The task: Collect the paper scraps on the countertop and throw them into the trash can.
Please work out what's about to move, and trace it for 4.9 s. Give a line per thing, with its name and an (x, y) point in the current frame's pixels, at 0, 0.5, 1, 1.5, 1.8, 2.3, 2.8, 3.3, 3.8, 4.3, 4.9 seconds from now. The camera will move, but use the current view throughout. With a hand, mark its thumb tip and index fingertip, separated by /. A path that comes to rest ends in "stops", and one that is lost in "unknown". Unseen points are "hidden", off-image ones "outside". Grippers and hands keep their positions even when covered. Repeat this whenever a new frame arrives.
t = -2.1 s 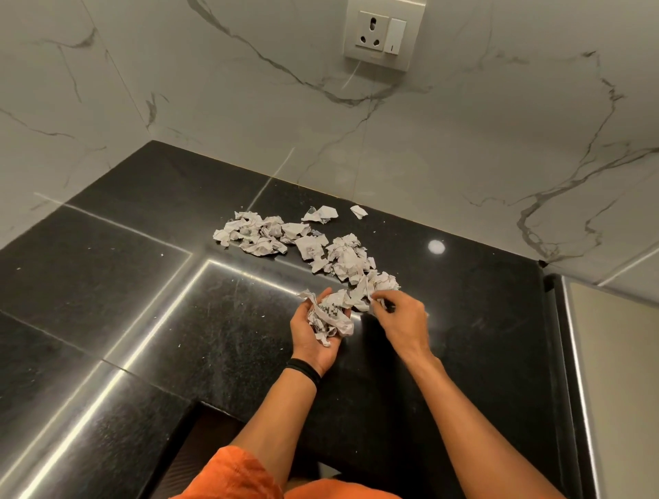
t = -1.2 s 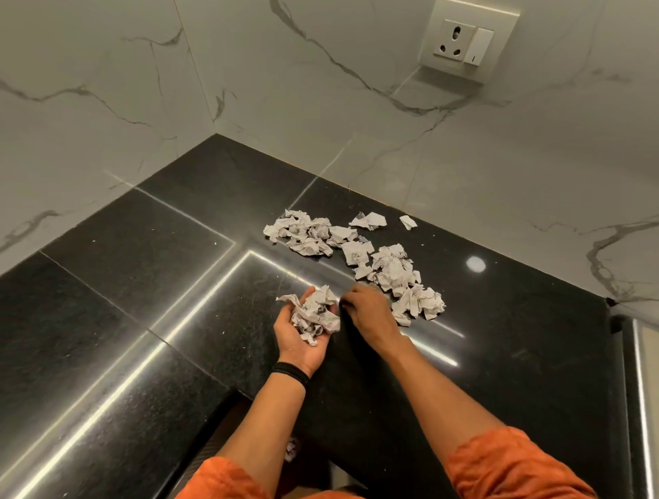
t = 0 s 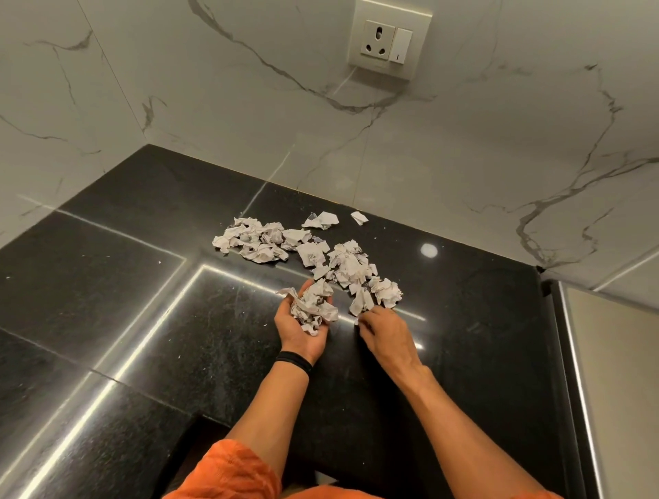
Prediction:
handful of crumpled paper scraps: (312, 306) (321, 302) (318, 305) (323, 305) (308, 307) (299, 307) (314, 305) (320, 314) (326, 316) (331, 317) (337, 314)
left hand: (295, 294)/(316, 284) (311, 289)/(331, 279) (299, 292)/(318, 280) (310, 291)/(329, 281) (292, 294)/(309, 280) (279, 298)/(297, 285) (298, 292)/(316, 279) (304, 300)/(325, 288) (308, 302)/(330, 291) (314, 301)/(335, 291) (319, 297)/(341, 288)
right hand: (360, 323)/(359, 322) (323, 308)/(323, 305) (354, 318)/(352, 315) (330, 308)/(328, 299) (349, 280)/(345, 273) (350, 298)/(346, 292) (358, 289)/(354, 280) (355, 307)/(354, 301) (377, 290)/(379, 275) (366, 270)/(366, 261) (384, 310)/(387, 290)

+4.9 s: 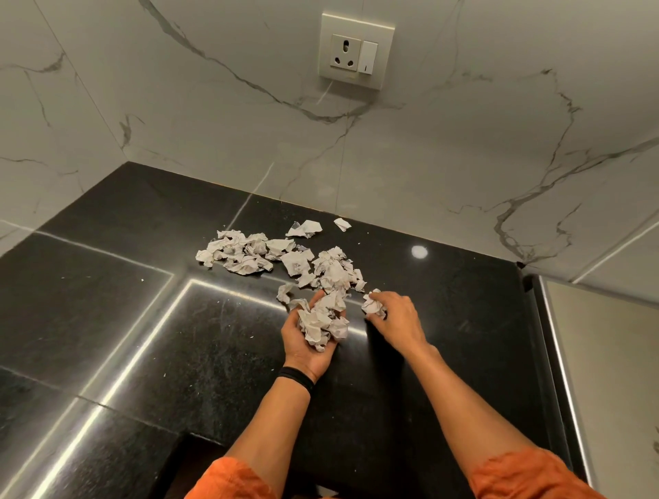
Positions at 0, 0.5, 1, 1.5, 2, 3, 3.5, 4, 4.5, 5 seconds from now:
handful of crumpled paper scraps: (322, 321) (322, 323) (284, 324) (253, 327) (306, 319) (315, 320) (282, 316) (285, 310) (292, 307) (265, 312)
left hand: (303, 305)/(326, 295) (305, 305)/(328, 296) (260, 315)/(282, 300) (231, 317)/(252, 300) (292, 298)/(314, 291) (300, 302)/(322, 293) (263, 308)/(284, 294) (263, 301)/(285, 290) (276, 295)/(298, 283) (246, 306)/(265, 293)
right hand: (370, 315)/(371, 295) (334, 306)/(332, 284) (304, 279)/(294, 273) (300, 303)/(292, 299) (298, 298)/(300, 295) (319, 295)/(318, 291) (311, 284)/(297, 274) (318, 274)/(315, 269) (297, 278)/(292, 271) (304, 293)/(294, 290)

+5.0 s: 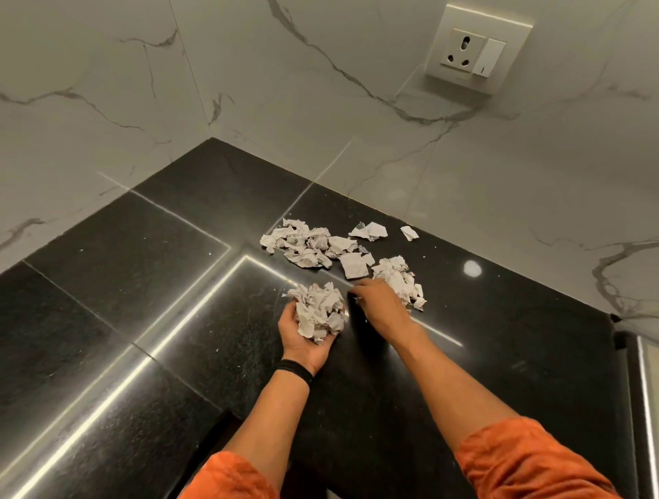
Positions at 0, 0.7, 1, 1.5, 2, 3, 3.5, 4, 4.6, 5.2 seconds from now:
handful of crumpled paper scraps: (318, 311) (345, 313) (345, 310) (339, 312) (346, 307) (335, 299) (335, 290) (331, 291) (329, 290) (337, 295)
flat square paper scrap: (354, 265) (354, 265) (354, 265) (354, 265) (354, 265) (346, 286) (328, 281) (325, 282) (321, 281) (330, 286)
left hand: (301, 301)/(320, 291) (331, 293)/(353, 288) (327, 295)/(351, 287) (321, 299)/(344, 291) (328, 292)/(352, 285) (323, 281)/(346, 276) (318, 276)/(339, 270) (314, 276)/(335, 271) (312, 274)/(335, 268) (321, 278)/(342, 273)
right hand: (360, 300)/(350, 294) (343, 295)/(341, 283) (393, 287)/(386, 281) (378, 304)/(378, 297) (361, 269)/(360, 268) (334, 292)/(336, 268) (369, 256)/(365, 246) (361, 257)/(359, 252) (363, 262)/(357, 255) (372, 255)/(367, 246)

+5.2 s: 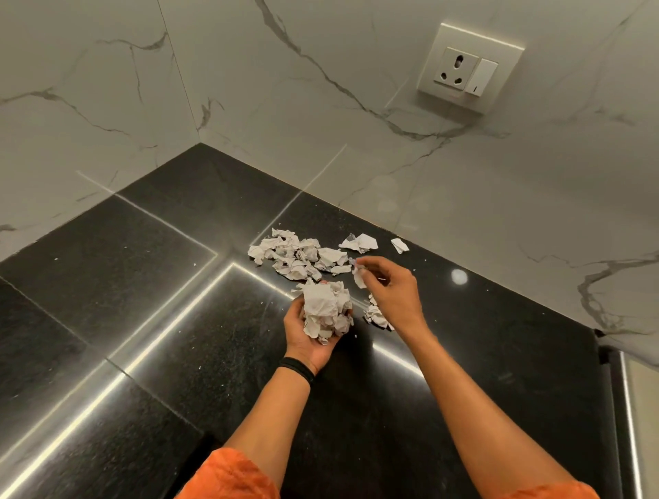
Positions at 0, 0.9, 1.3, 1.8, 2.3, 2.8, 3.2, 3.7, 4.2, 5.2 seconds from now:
handful of crumpled paper scraps: (326, 310) (327, 309) (315, 314) (259, 416) outside (260, 474) (272, 476) (272, 476) (272, 476) hidden
left hand: (310, 292)/(332, 287) (313, 290)/(337, 288) (302, 308)/(328, 303) (247, 478)/(280, 460) outside (237, 498)/(252, 488) (239, 497)/(255, 485) outside outside (338, 357)/(372, 344)
right hand: (363, 270)/(358, 260) (331, 276)/(327, 268) (306, 310)/(312, 293) outside/(259, 459) outside outside/(252, 487) (261, 486)/(256, 481) outside outside (395, 389)/(390, 373)

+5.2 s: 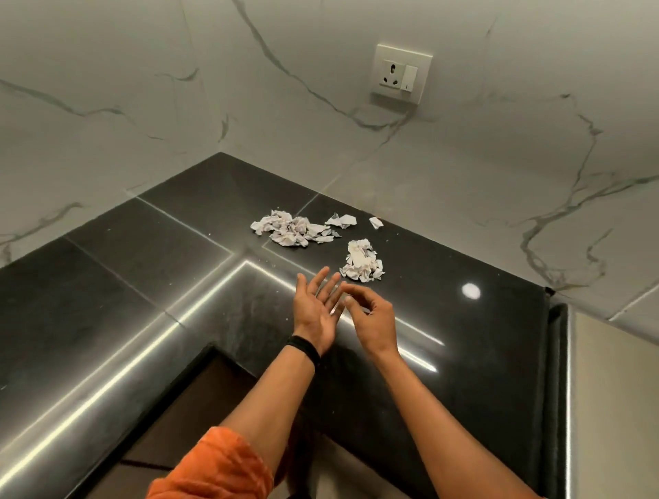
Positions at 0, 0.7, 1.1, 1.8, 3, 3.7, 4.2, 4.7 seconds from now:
handful of crumpled paper scraps: hidden hidden (347, 265) (323, 267) (328, 269) (318, 267) (332, 264) (329, 269)
left hand: (303, 273)/(332, 271) (317, 242)/(333, 247) (333, 244)/(345, 248) (319, 248)/(331, 250) (321, 248)/(335, 252) (310, 248)/(325, 251) (326, 247)/(343, 248) (318, 250)/(337, 252)
right hand: (347, 299)/(343, 288) (359, 270)/(359, 271) (349, 257)/(349, 256) (358, 265)/(362, 257) (339, 250)/(338, 244) (349, 283)/(344, 281) (339, 246)/(334, 240) (359, 282)/(359, 276)

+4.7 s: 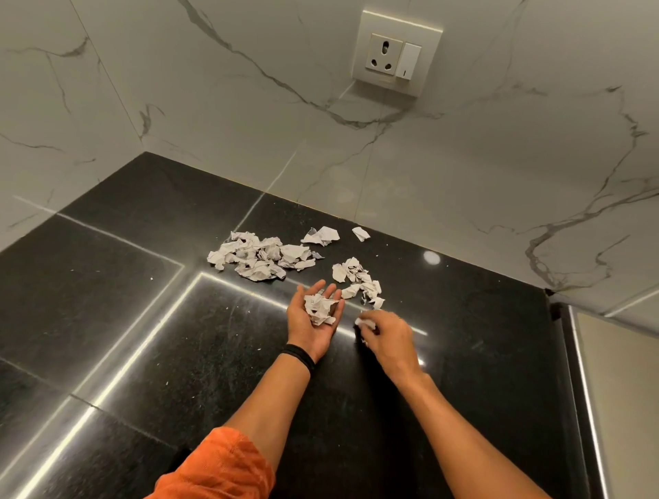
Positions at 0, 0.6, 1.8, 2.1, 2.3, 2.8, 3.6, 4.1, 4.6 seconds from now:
handful of crumpled paper scraps: (320, 309) (325, 307) (317, 304) (312, 301) (325, 299) (327, 291) (335, 292) (334, 276) (337, 283)
small folded paper scrap: (360, 234) (360, 234) (360, 234) (360, 234) (360, 234) (360, 234) (360, 234) (358, 233) (352, 249)
left hand: (304, 287)/(326, 285) (312, 289)/(329, 282) (303, 281)/(321, 277) (296, 279)/(314, 276) (312, 276)/(329, 275) (315, 271)/(330, 267) (330, 268)/(345, 267) (323, 257)/(336, 255) (325, 261)/(339, 260)
right hand: (361, 323)/(359, 315) (350, 282)/(345, 273) (342, 278)/(333, 270) (349, 294)/(341, 291) (347, 277)/(345, 266) (347, 266)/(345, 253) (330, 287)/(324, 270) (360, 242)/(354, 224) (358, 253)/(355, 244)

